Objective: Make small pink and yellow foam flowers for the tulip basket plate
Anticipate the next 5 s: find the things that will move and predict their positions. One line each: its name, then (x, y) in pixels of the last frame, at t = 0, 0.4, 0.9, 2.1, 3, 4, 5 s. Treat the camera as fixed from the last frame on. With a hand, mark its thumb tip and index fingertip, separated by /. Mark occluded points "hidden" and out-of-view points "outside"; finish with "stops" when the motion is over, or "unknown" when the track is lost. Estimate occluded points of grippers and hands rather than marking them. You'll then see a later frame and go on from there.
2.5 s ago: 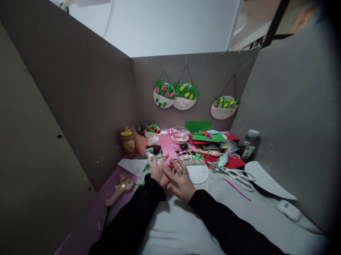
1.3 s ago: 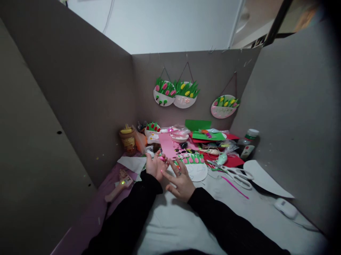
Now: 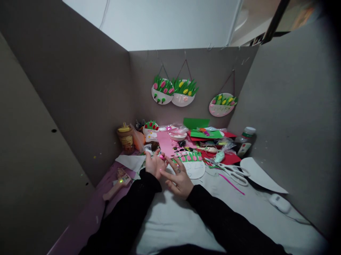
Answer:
right hand: (167, 181)/(160, 171) (171, 174)/(164, 166) (173, 177)/(162, 168) (173, 184)/(158, 169) (172, 184)/(157, 169) stops

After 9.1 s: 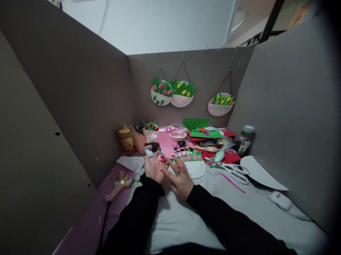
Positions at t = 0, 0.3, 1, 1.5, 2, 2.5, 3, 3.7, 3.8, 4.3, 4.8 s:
small pink foam clay petal: (160, 169) (162, 168) (160, 170) (164, 168) (168, 167) (177, 164) stops
small pink foam clay bit: hidden hidden hidden hidden hidden (188, 197) (188, 197) (177, 188) (177, 189) (167, 188) (168, 187)
left hand: (147, 155)/(159, 153) (147, 156)/(160, 153) (147, 155)/(160, 153) (149, 156)/(162, 154) (153, 157)/(165, 156) (151, 157)/(159, 156) (157, 153)/(159, 155) (170, 172)/(170, 173) (170, 178)/(169, 179) (171, 190)/(168, 183) (170, 189)/(171, 185)
right hand: (173, 182)/(160, 168) (173, 180)/(161, 166) (172, 182)/(160, 169) (171, 182)/(159, 168) (171, 173)/(167, 163) (180, 162)/(177, 163) (191, 193)/(187, 189) (183, 188)/(180, 188) (181, 188)/(179, 187) (173, 190)/(174, 191) (173, 190)/(175, 189)

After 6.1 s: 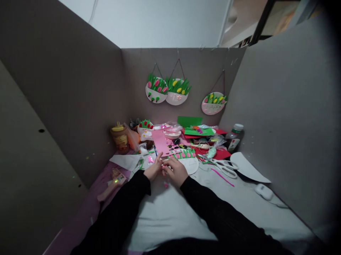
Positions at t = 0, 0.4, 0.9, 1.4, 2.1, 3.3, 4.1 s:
left hand: (161, 158)/(168, 156) (169, 164)/(167, 168) (167, 164)/(166, 169) (167, 165)/(166, 169) (167, 165)/(167, 169) (167, 165)/(163, 172) (163, 159)/(164, 165)
right hand: (165, 167)/(163, 168) (169, 163)/(166, 161) (168, 165)/(167, 165) (168, 165)/(167, 165) (168, 166)/(166, 165) (168, 166)/(165, 163) (167, 168)/(164, 159)

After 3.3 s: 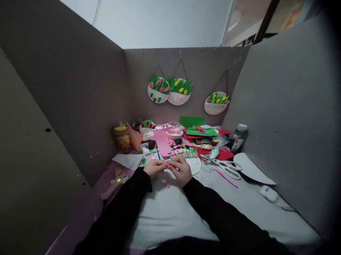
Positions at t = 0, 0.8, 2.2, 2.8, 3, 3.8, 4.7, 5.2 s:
left hand: (169, 164)/(165, 172) (164, 159)/(166, 164) (168, 164)/(166, 154) (163, 156)/(164, 157) (165, 159)/(165, 159) (157, 146)/(167, 151) (147, 148)/(160, 148) (167, 153)/(168, 157)
right hand: (169, 165)/(166, 162) (169, 167)/(166, 158) (170, 164)/(167, 160) (169, 166)/(171, 165) (171, 164)/(169, 163) (169, 164)/(166, 162) (165, 170)/(159, 162) (173, 161)/(169, 160)

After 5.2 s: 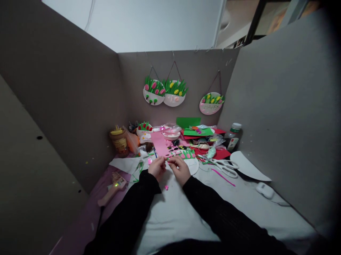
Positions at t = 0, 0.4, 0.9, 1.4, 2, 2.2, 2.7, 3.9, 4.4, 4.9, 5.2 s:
small pink foam clay bit: (167, 161) (171, 160) (176, 173) (182, 186) (183, 183) (182, 183) hidden hidden (157, 167) hidden hidden
left hand: (165, 155)/(165, 159) (170, 160)/(171, 162) (163, 154)/(163, 155) (160, 154)/(160, 155) (161, 155)/(160, 155) (159, 153)/(160, 154) (151, 152)/(162, 154) (141, 153)/(153, 151) (139, 153)/(151, 150) stops
right hand: (170, 163)/(167, 162) (172, 163)/(169, 159) (174, 163)/(169, 160) (186, 181)/(181, 180) (184, 182)/(180, 180) (183, 183)/(181, 183) (163, 167)/(159, 166) (165, 176)/(154, 167) (165, 176)/(154, 165) (164, 175)/(152, 167) (164, 177)/(152, 168)

